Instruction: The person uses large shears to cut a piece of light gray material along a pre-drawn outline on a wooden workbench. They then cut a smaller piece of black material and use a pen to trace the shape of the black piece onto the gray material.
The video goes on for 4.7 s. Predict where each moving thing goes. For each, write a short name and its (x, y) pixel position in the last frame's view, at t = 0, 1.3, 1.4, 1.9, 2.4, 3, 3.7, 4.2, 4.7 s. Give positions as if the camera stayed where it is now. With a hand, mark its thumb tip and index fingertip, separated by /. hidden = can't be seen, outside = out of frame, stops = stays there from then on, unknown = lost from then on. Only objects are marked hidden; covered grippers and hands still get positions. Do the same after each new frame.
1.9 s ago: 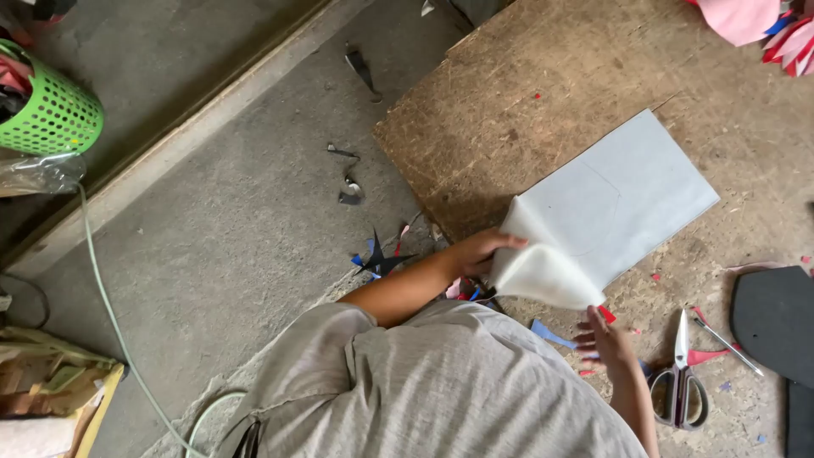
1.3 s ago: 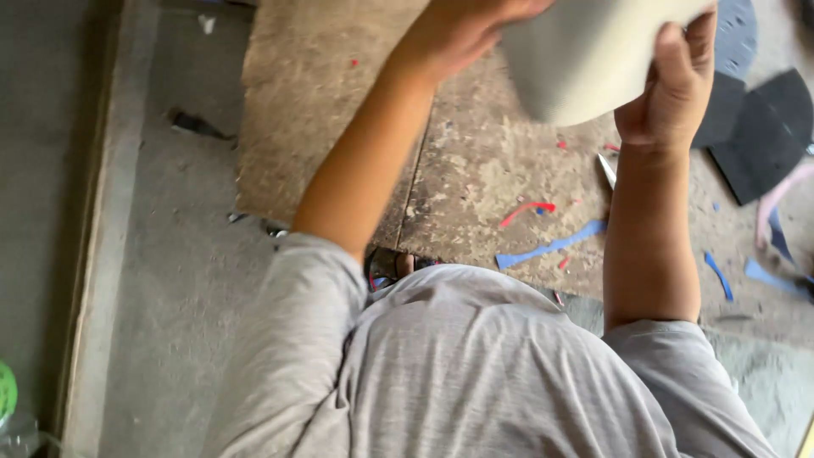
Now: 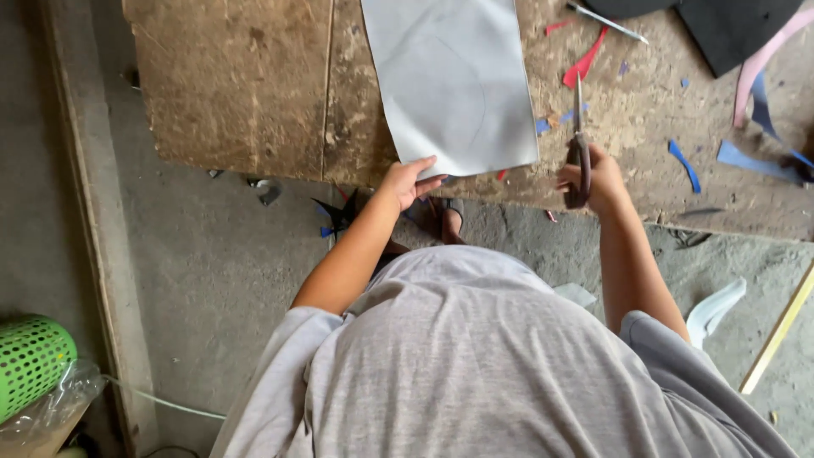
large light gray sheet: (448, 70) (457, 137) (457, 136) (455, 137) (451, 137) (444, 129) (436, 115) (438, 112) (439, 102)
large brown-handled shears: (579, 150) (467, 254) (466, 253) (469, 240) (469, 230) (474, 221) (478, 198) (474, 184) (464, 166)
left hand: (437, 161)/(427, 163) (439, 231)/(432, 217) (438, 231)/(431, 215) (429, 239)/(421, 212) (415, 243)/(407, 215) (407, 249)/(402, 221) (404, 252)/(403, 229) (401, 257)/(400, 240) (405, 260)/(401, 241)
right hand: (550, 178)/(563, 149) (470, 239)/(449, 247) (469, 239)/(447, 248) (467, 222)/(452, 244) (461, 218)/(453, 230) (459, 207)/(459, 221) (466, 187)/(463, 203) (457, 177)/(466, 197) (445, 160)/(458, 178)

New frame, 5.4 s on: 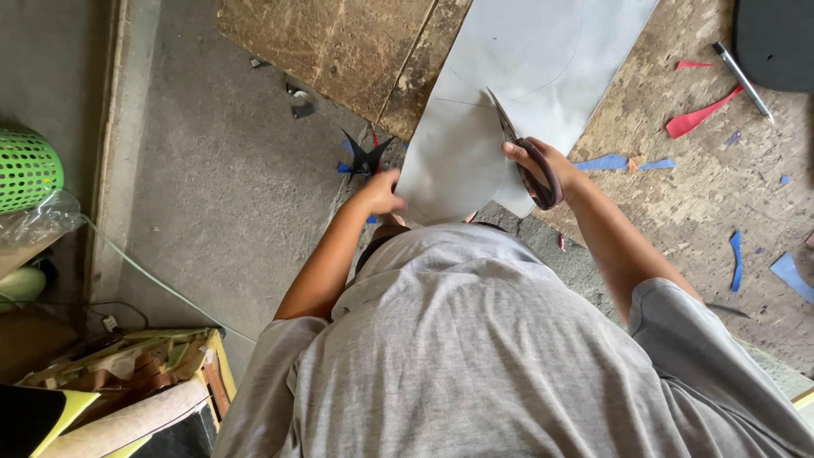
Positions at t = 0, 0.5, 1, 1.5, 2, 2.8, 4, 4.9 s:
large light gray sheet: (528, 74) (536, 57) (542, 30) (535, 30) (528, 29) (519, 21) outside outside
large brown-handled shears: (521, 153) (521, 137) (507, 121) (495, 110) (481, 102) (509, 55) (560, 229) (568, 187)
rounded light gray panel: hidden hidden hidden hidden hidden hidden (566, 102) (540, 96)
left hand: (407, 208)/(403, 179) (501, 161)/(481, 140) (501, 155)/(484, 138) (496, 152)/(486, 137) (495, 151)/(486, 139) (476, 142)/(484, 102) (511, 98)/(510, 69) (563, 154)/(570, 149)
right hand: (502, 142)/(512, 159) (496, 140)/(514, 149) (485, 130)/(502, 132) (471, 118)/(489, 122) (451, 113)/(475, 112) (490, 51)/(489, 55) (555, 208)/(548, 221) (560, 170)/(549, 192)

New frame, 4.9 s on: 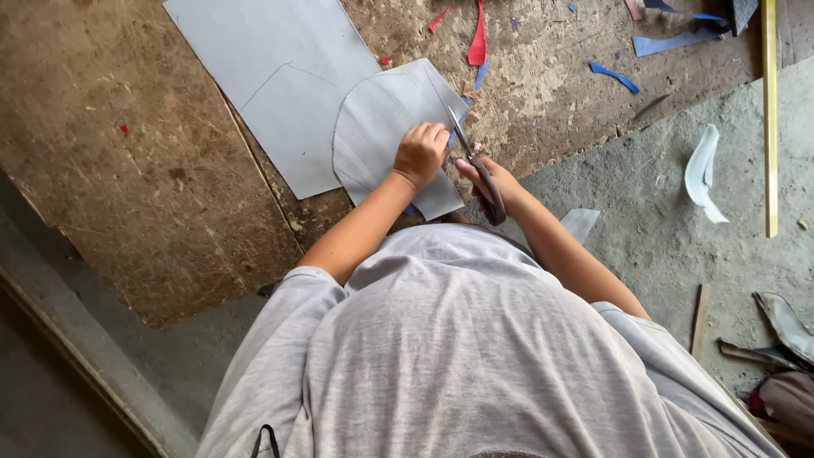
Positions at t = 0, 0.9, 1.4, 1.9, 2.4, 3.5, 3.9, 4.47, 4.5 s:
large brown-handled shears: (473, 163) (472, 160) (478, 157) (487, 160) (496, 174) (504, 183) (506, 178) stops
rounded light gray panel: (392, 130) (395, 135) (406, 139) (414, 143) (411, 131) (422, 134) (429, 136) stops
thin bent gray strip: hidden hidden hidden hidden (496, 134) (501, 149) (507, 148) stops
left hand: (447, 141)/(447, 136) (456, 148)/(452, 150) (470, 168)/(463, 163) (473, 176)/(469, 175) (461, 164)/(472, 137) (461, 182)/(482, 167) (463, 186)/(485, 175) (464, 190)/(488, 182) (464, 190)/(488, 182)
right hand: (455, 162)/(467, 177) (453, 157)/(465, 174) (459, 140)/(461, 162) (479, 138)/(479, 161) (477, 166)/(480, 178) (490, 177)/(495, 194) (490, 171)/(496, 188) (494, 162)/(500, 180) (496, 162)/(501, 179)

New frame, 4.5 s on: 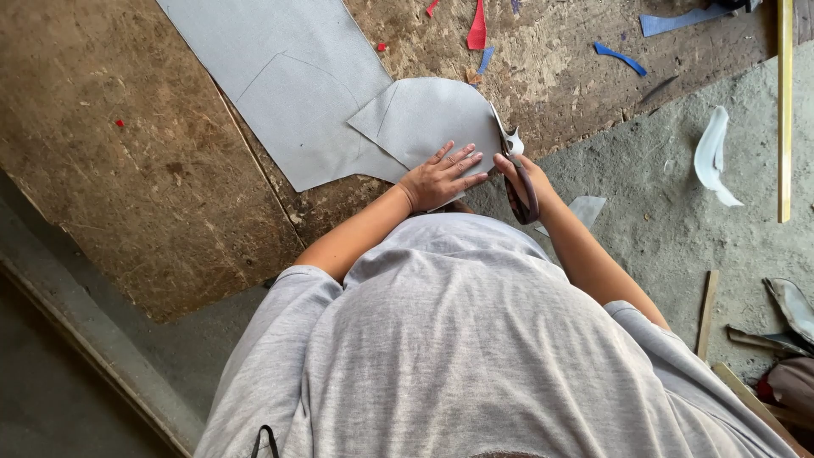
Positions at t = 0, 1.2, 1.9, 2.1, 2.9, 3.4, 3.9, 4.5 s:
large brown-handled shears: (513, 165) (497, 167) (485, 169) (489, 173) (494, 173) (496, 171) (499, 158) (551, 163)
rounded light gray panel: (430, 130) (379, 124) (394, 133) (395, 136) (409, 140) (416, 142) (424, 147) (447, 162)
thin bent gray strip: (513, 140) (526, 119) stops
triangular gray and black scrap: hidden hidden hidden hidden hidden (483, 109) (495, 121) (543, 123)
left hand: (465, 184)/(490, 175) (442, 149)/(436, 117) (446, 162)/(445, 155) (446, 159)/(444, 155) (466, 166)/(462, 162) (470, 170)/(466, 174) (477, 182)/(470, 189) (448, 135)/(441, 103)
right hand: (498, 154)/(503, 171) (478, 167)/(485, 175) (462, 163)/(475, 177) (466, 164)/(475, 179) (477, 162)/(486, 179) (479, 157)/(485, 174) (480, 144)/(488, 164) (555, 132)/(547, 146)

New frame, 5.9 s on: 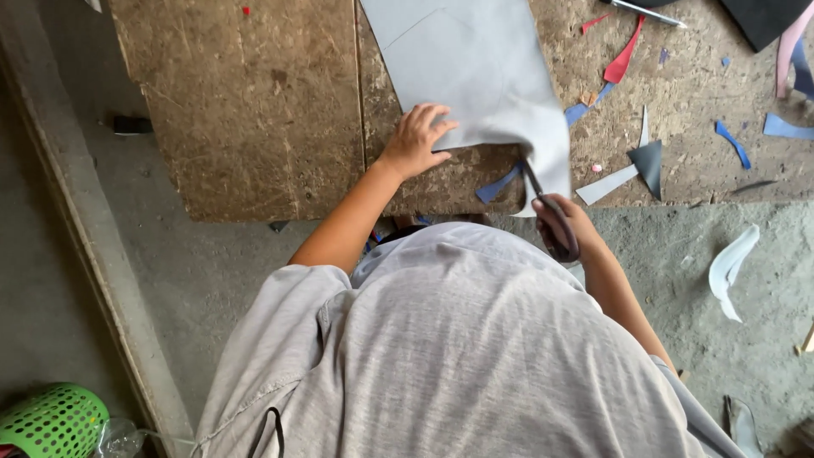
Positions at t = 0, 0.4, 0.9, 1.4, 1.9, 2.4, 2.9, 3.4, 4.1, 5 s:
large light gray sheet: (464, 66) (480, 71) (465, 73) (462, 77) (457, 76) (455, 79) (453, 72) (460, 66) (456, 51) (453, 53)
large brown-handled shears: (547, 214) (525, 211) (496, 198) (481, 196) (484, 193) (495, 193) (509, 179) (526, 157) (536, 134) (526, 100)
left hand: (449, 154)/(455, 128) (489, 140)/(495, 127) (488, 160)/(488, 154) (489, 154)/(489, 156) (487, 163)/(484, 164) (483, 171)/(478, 175) (485, 171)/(483, 174) (490, 173)/(488, 175) (493, 187)/(486, 176) (495, 174)/(489, 172)
right hand: (531, 204)/(531, 208) (511, 196)/(506, 208) (496, 177)/(479, 184) (486, 174)/(465, 189) (488, 173)/(467, 188) (503, 169)/(483, 187) (512, 155)/(497, 182) (517, 136)/(509, 160) (521, 117)/(520, 143) (506, 101)/(518, 113)

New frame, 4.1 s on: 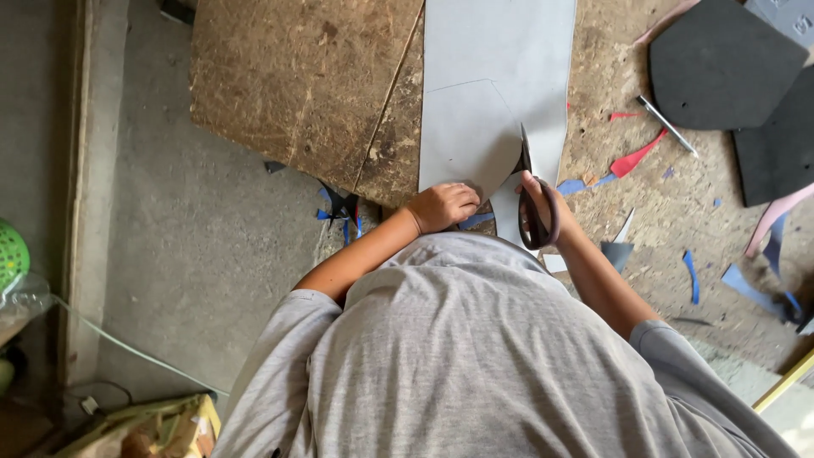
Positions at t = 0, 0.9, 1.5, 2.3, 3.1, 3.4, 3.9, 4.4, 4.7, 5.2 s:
large light gray sheet: (496, 87) (491, 88) (482, 87) (476, 93) (487, 102) (483, 103) (483, 97) (480, 95) (480, 96) (474, 91)
large brown-handled shears: (532, 191) (537, 157) (524, 133) (510, 113) (533, 140) (524, 120) (524, 102) (508, 102) (499, 102) (479, 102)
left hand: (476, 219)/(476, 207) (483, 209)/(479, 205) (484, 213)/(481, 211) (481, 218)/(479, 211) (493, 155)/(463, 136) (495, 153)/(467, 146) (498, 158)/(476, 148) stops
right hand: (525, 169)/(516, 192) (519, 150)/(526, 166) (502, 130)/(513, 143) (482, 113)/(499, 127) (515, 153)/(526, 158) (509, 136)/(517, 139) (511, 127)/(513, 112) (490, 123)/(494, 113) (484, 126)/(488, 112) (464, 129)/(471, 111)

